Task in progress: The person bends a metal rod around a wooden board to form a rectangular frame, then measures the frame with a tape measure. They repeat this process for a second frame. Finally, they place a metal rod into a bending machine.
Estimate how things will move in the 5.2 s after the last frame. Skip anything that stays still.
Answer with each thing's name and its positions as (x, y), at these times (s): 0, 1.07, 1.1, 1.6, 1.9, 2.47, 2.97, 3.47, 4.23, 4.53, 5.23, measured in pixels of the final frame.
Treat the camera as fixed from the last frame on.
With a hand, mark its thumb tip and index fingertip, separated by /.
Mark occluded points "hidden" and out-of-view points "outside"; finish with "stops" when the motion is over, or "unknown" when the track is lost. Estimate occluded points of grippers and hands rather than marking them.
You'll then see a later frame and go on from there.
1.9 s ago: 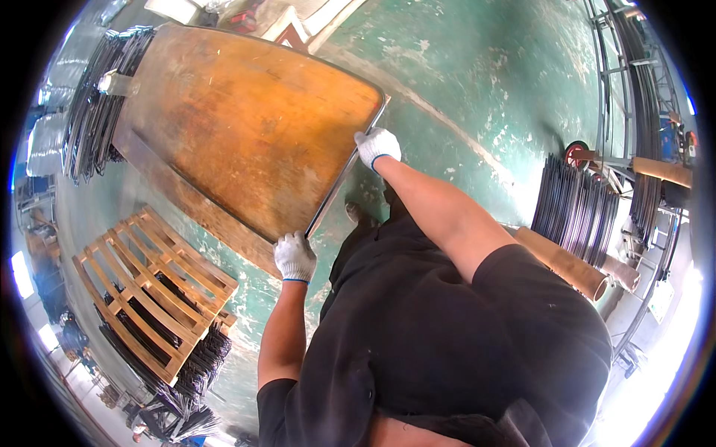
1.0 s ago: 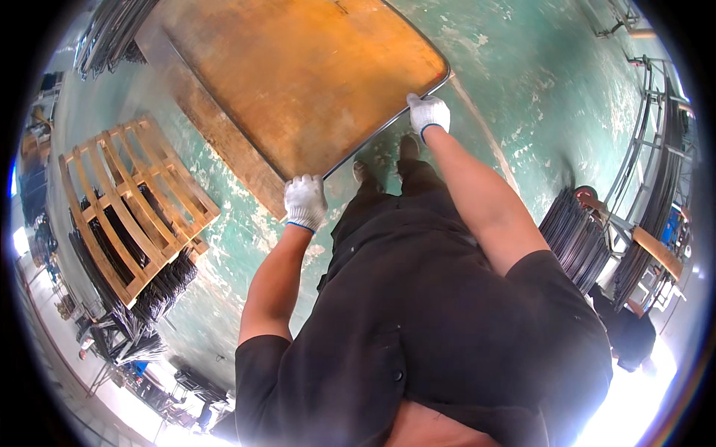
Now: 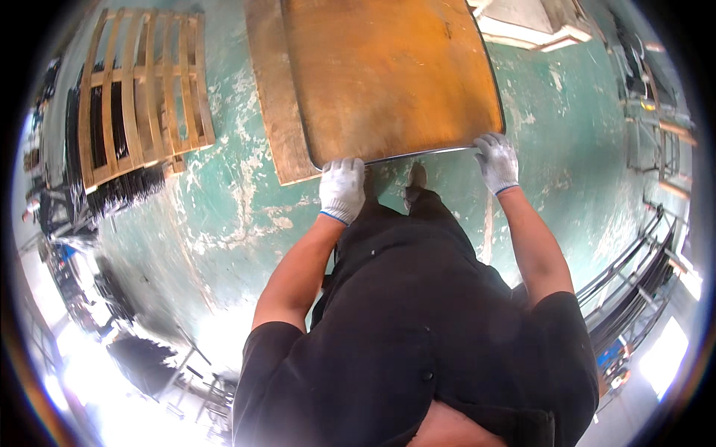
left hand: (362, 176)/(360, 167) (361, 172)/(362, 170) (361, 172)/(361, 171) (358, 171)/(356, 170) (355, 169)/(356, 168) (350, 171)/(350, 169) (375, 199)/(372, 195) (350, 223)/(348, 218) (261, 126)/(258, 125) (308, 83)/(306, 72) (349, 90)/(352, 74)
right hand: (479, 157)/(477, 142) (491, 112)/(496, 112) (492, 113)/(495, 113) (488, 114)/(494, 109) (478, 149)/(480, 138) (475, 149)/(477, 145) (476, 150)/(477, 143) (479, 152)/(478, 141) (455, 161)/(462, 140) (478, 151)/(461, 134) (384, 167)/(387, 158)

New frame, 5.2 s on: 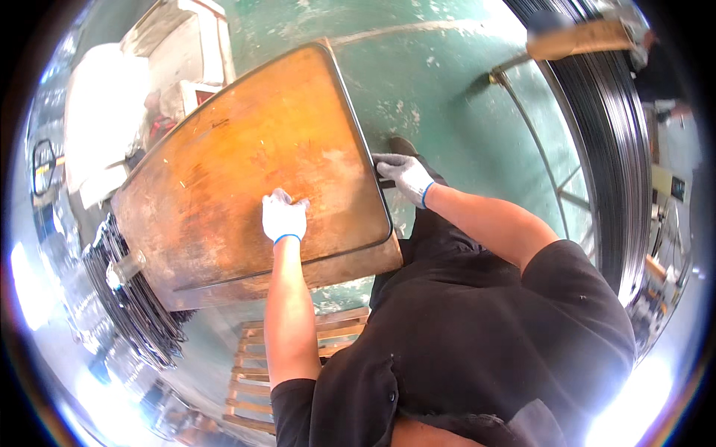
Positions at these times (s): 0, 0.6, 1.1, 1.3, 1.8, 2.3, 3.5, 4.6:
right hand: (379, 162)/(370, 158) (391, 215)/(385, 212) (390, 216)/(386, 215) (388, 193)/(387, 191) (341, 96)/(346, 103) (341, 95)/(346, 100) (387, 221)/(389, 222) (401, 149)/(404, 148)

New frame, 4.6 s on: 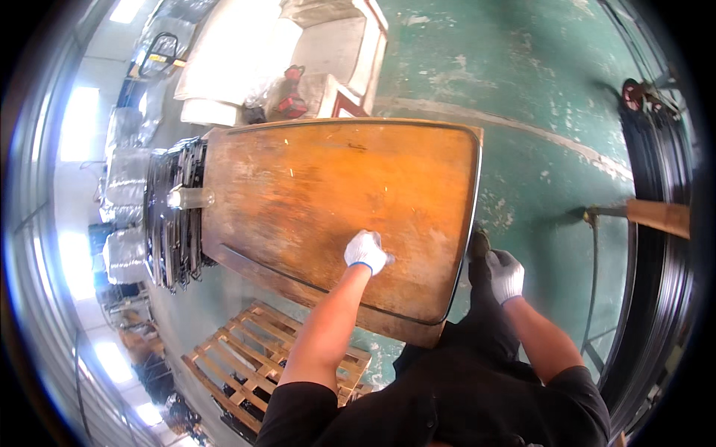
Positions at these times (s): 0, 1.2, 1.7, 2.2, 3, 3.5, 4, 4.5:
left hand: (393, 259)/(376, 251) (369, 259)/(360, 254) (368, 230)/(354, 225) (368, 253)/(359, 250) (387, 334)/(387, 327) (405, 340)/(403, 335) (428, 333)/(434, 329) (489, 348)/(492, 343)
right hand: (490, 255)/(492, 254) (474, 202)/(477, 181) (486, 262)/(492, 238) (479, 324)/(489, 301) (483, 310)/(489, 290) (494, 288)/(497, 273) (568, 361)/(572, 354) (576, 422)/(575, 420)

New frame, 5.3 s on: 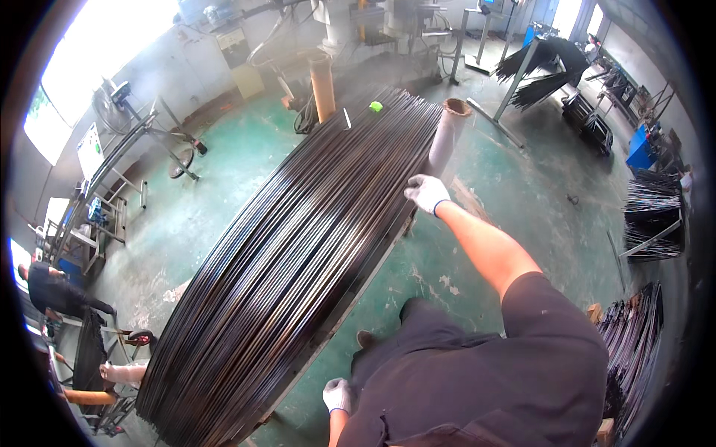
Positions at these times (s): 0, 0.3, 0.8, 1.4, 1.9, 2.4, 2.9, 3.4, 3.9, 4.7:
green tape measure: (376, 107) (376, 107) (373, 111) hidden hidden outside hidden hidden hidden hidden
left hand: (344, 381)/(344, 380) (345, 369)/(347, 368) (392, 317)/(391, 322) (409, 358)/(378, 367) outside outside outside outside unknown
right hand: (406, 192)/(411, 183) (392, 143)/(397, 134) (377, 111)/(375, 105) (403, 348)/(399, 353) outside outside outside unknown

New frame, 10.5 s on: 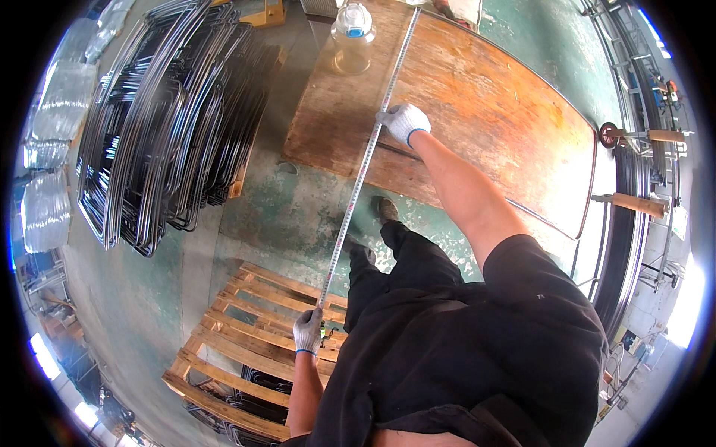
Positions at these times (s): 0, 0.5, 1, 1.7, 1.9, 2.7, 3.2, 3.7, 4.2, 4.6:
green tape measure: (323, 331) (323, 332) (322, 332) (323, 331) (323, 331) (323, 332) (321, 331) (322, 331) (321, 330) (337, 300)
left hand: (318, 308)/(322, 317) (317, 307)/(319, 316) (316, 307)/(319, 316) (315, 308)/(319, 316) (315, 308)/(320, 317) (315, 307)/(320, 317) (314, 307)/(318, 316) (315, 308)/(319, 315) (314, 306)/(317, 315) (330, 280)/(333, 288)
right hand: (378, 117)/(387, 119) (377, 116)/(386, 118) (378, 116)/(385, 119) (377, 117)/(385, 120) (376, 116)/(385, 119) (375, 116)/(383, 119) (375, 116)/(383, 118) (376, 115)/(385, 119) (376, 115)/(383, 120) (403, 129)/(403, 132)

